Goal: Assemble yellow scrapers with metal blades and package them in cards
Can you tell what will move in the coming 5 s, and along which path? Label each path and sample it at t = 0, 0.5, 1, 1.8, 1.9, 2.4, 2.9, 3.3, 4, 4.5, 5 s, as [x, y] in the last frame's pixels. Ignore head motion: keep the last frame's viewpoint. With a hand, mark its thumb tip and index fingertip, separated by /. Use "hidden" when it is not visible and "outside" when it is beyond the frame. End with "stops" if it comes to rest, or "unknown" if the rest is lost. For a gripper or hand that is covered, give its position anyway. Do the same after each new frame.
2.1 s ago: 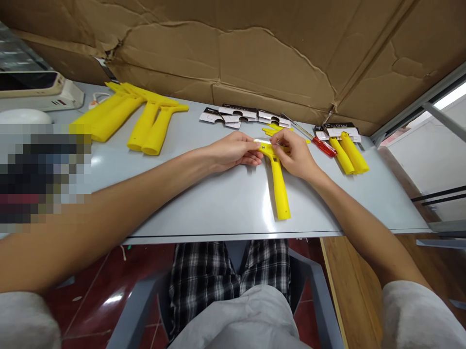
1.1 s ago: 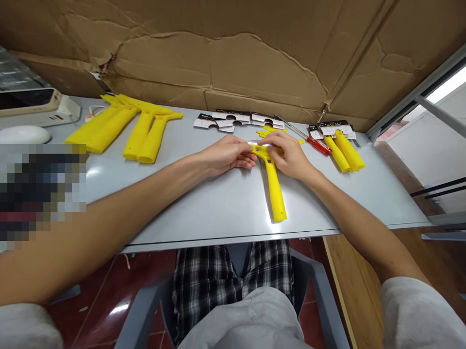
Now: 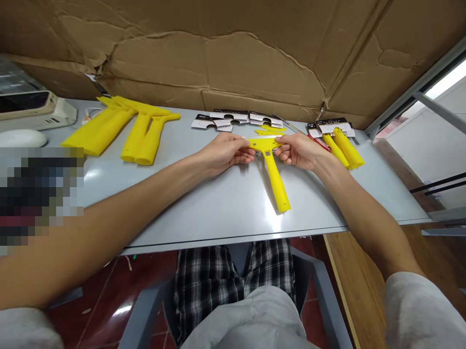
yellow scraper with metal blade: [272, 171] [272, 171] [272, 172] [273, 167] [273, 165] [273, 168] [274, 168] [261, 169] [248, 150] [250, 149] [232, 152]
left hand: [249, 145]/[253, 148] [249, 144]/[253, 146] [253, 145]/[254, 148] [247, 132]/[254, 139] [245, 129]/[254, 136] [247, 131]/[253, 138] [251, 142]/[253, 148] [246, 137]/[248, 139] [253, 157]/[258, 134] [250, 156]/[255, 132] [249, 153]/[253, 148]
right hand: [273, 139]/[275, 142] [273, 142]/[275, 143] [271, 143]/[273, 145] [276, 138]/[276, 140] [277, 137]/[277, 140] [275, 139]/[277, 141] [275, 140]/[276, 142] [271, 145]/[275, 145] [266, 150]/[271, 148] [262, 151]/[267, 151] [280, 112]/[277, 132]

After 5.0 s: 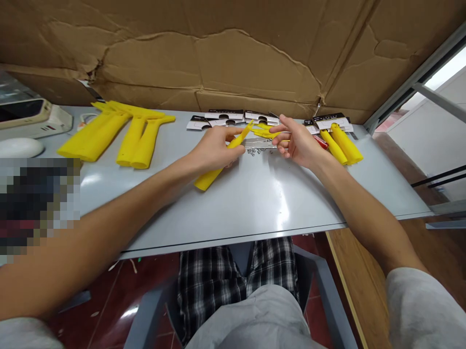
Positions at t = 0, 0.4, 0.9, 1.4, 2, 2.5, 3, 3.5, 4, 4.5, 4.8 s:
small metal screw: hidden hidden hidden hidden hidden [267, 150] [268, 129] [265, 131] [263, 128] [263, 131] [263, 133]
left hand: [245, 152]/[249, 147] [248, 155]/[246, 145] [244, 154]/[243, 146] [243, 151]/[237, 142] [243, 151]/[237, 143] [244, 152]/[237, 142] [244, 151]/[238, 142] [245, 154]/[241, 147] [246, 153]/[240, 145] stops
right hand: [275, 109]/[273, 130] [265, 130]/[269, 133] [268, 121]/[272, 133] [278, 139]/[275, 143] [278, 148]/[269, 149] [271, 152]/[266, 151] [274, 142]/[264, 134] [271, 141]/[261, 138] [271, 143]/[259, 132] [271, 153]/[269, 155] [276, 151]/[270, 155]

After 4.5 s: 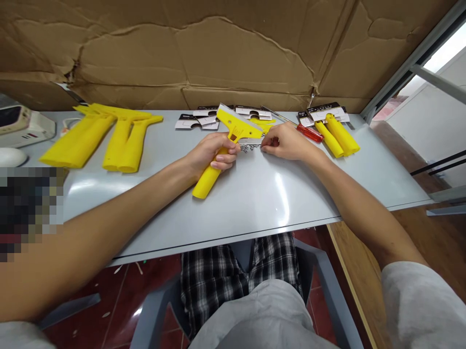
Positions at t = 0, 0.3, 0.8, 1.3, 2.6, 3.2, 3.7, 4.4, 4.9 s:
small metal screw: [254, 126] [253, 128] [253, 131] [252, 135] [252, 138] [254, 141] [250, 133] stops
left hand: [235, 150]/[228, 141] [235, 149]/[230, 140] [236, 150]/[232, 141] [237, 152]/[233, 145] [240, 155]/[235, 148] [243, 156]/[236, 149] [236, 150]/[229, 140] stops
right hand: [264, 149]/[263, 151] [269, 146]/[264, 150] [252, 131]/[253, 131] [248, 136]/[254, 136] [252, 138]/[253, 139] [250, 140]/[256, 142] [276, 115]/[282, 118] [298, 131]/[298, 129] [298, 131]/[298, 129]

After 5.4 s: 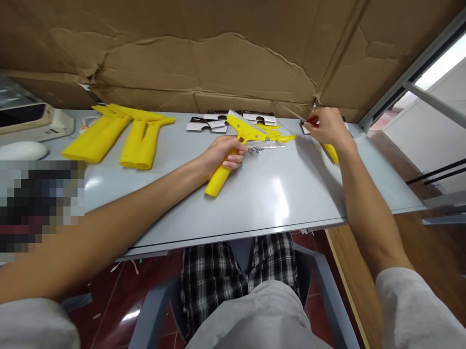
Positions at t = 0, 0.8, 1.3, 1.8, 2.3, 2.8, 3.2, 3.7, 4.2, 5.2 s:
red-handled screwdriver: [309, 120] [316, 145] [319, 145] [317, 136] [314, 118] [314, 119] [315, 124] [318, 122] stops
right hand: [306, 125]/[305, 125] [317, 152]/[315, 151] [320, 147]/[313, 148] [317, 144]/[326, 127] [337, 108]/[351, 84] [345, 113]/[351, 88] [345, 115]/[346, 97] [345, 118]/[352, 94] [341, 120]/[357, 90] [330, 125]/[357, 88]

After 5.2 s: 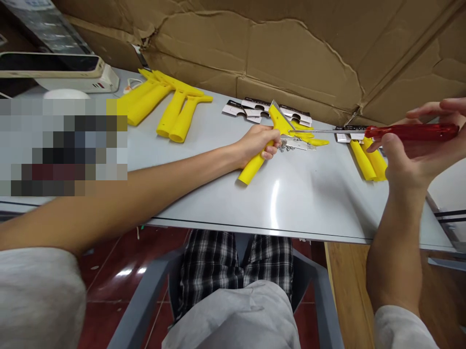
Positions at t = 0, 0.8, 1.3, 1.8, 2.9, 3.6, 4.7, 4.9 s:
red-handled screwdriver: [368, 132] [368, 133] [374, 131] [379, 129] [373, 130] [373, 131] [371, 130] [373, 135]
right hand: [387, 140]/[435, 105] [405, 135]/[420, 112] unknown

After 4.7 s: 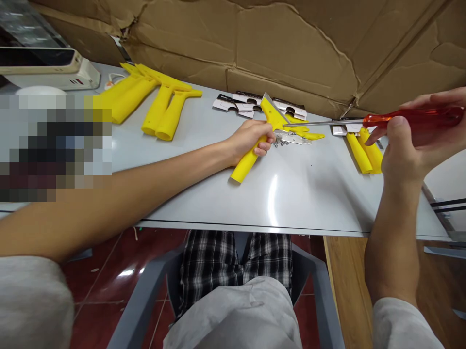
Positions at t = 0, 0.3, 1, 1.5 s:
right hand: [394, 118]/[423, 107] [417, 108]/[422, 117] [426, 109]/[424, 116] [417, 102]/[424, 113]

